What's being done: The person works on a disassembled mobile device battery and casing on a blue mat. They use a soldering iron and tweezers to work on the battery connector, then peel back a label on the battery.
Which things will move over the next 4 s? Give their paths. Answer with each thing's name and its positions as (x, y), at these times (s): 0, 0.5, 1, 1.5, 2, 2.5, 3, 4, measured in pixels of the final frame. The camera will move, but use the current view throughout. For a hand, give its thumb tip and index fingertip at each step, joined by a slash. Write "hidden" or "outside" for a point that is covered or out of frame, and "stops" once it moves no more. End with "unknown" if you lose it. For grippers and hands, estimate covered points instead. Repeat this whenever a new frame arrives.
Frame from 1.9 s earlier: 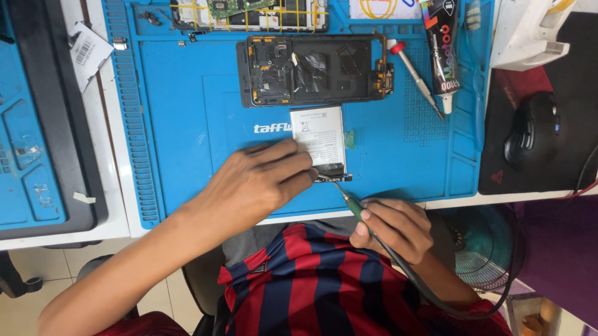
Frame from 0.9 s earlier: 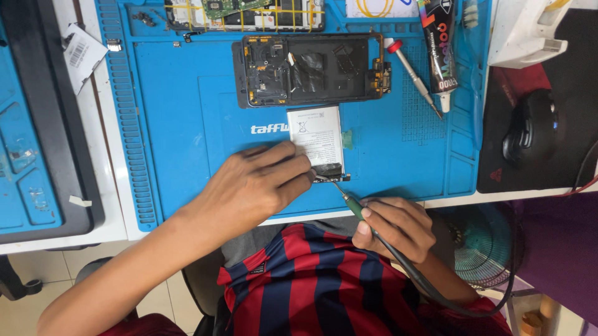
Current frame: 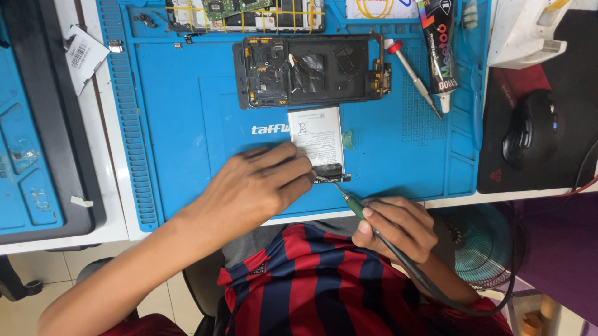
green-handled soldering iron: (363, 213) (363, 212) (362, 212) (362, 211) (363, 211) (364, 210) (353, 212) (344, 213)
curved silver tweezers: (320, 177) (320, 176) (320, 177) (320, 176) (320, 175) (319, 176) (304, 176) (301, 174)
left hand: (292, 193)/(303, 178) (292, 193)/(302, 179) (292, 193)/(304, 179) (291, 194)/(303, 180) (291, 193)/(303, 180) (290, 194)/(304, 180) (276, 190)/(289, 176) (276, 193)/(288, 176)
right hand: (361, 216)/(369, 208) (362, 215)/(371, 205) (360, 214)/(368, 205) (360, 214)/(366, 202) (361, 214)/(367, 202) (363, 214)/(368, 204) (349, 218)/(357, 205) (344, 217)/(348, 207)

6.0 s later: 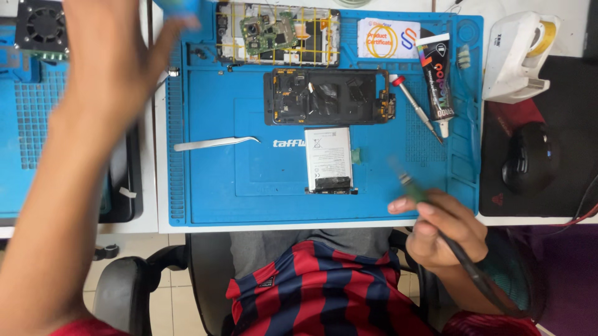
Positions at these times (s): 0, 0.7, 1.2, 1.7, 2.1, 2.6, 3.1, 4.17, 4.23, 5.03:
green-handled soldering iron: (422, 201) (409, 147) (411, 153) (405, 138) (389, 140) (380, 140) (420, 165) (400, 157) (399, 156) (394, 159)
blue solder wire spool: hidden (346, 169) (346, 165) (346, 192) (330, 193) (326, 192) (305, 204) (276, 199) (278, 199) (280, 203)
right hand: (418, 221)/(421, 198) (375, 168)/(394, 140) (371, 172)/(396, 153) (371, 163)/(394, 132) (360, 178)/(372, 135) (354, 175)/(362, 135) (375, 174)/(400, 166) (422, 153)/(392, 155) (421, 153)/(391, 154) (412, 155)/(386, 154)

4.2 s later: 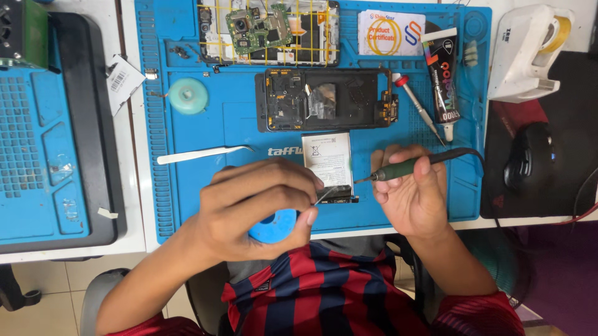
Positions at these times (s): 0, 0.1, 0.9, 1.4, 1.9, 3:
right hand: (427, 164)/(395, 166) (426, 165)/(394, 165) (418, 167)/(390, 165) stops

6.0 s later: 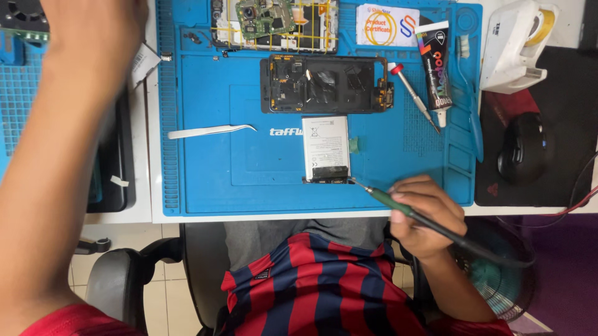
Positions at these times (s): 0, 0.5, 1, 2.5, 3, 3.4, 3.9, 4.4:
green-handled soldering iron: (397, 205) (375, 215) stops
curved silver tweezers: (211, 131) (242, 133) (336, 177) stops
right hand: (391, 206)/(396, 194) (368, 214)/(377, 205) (370, 218)/(379, 208) stops

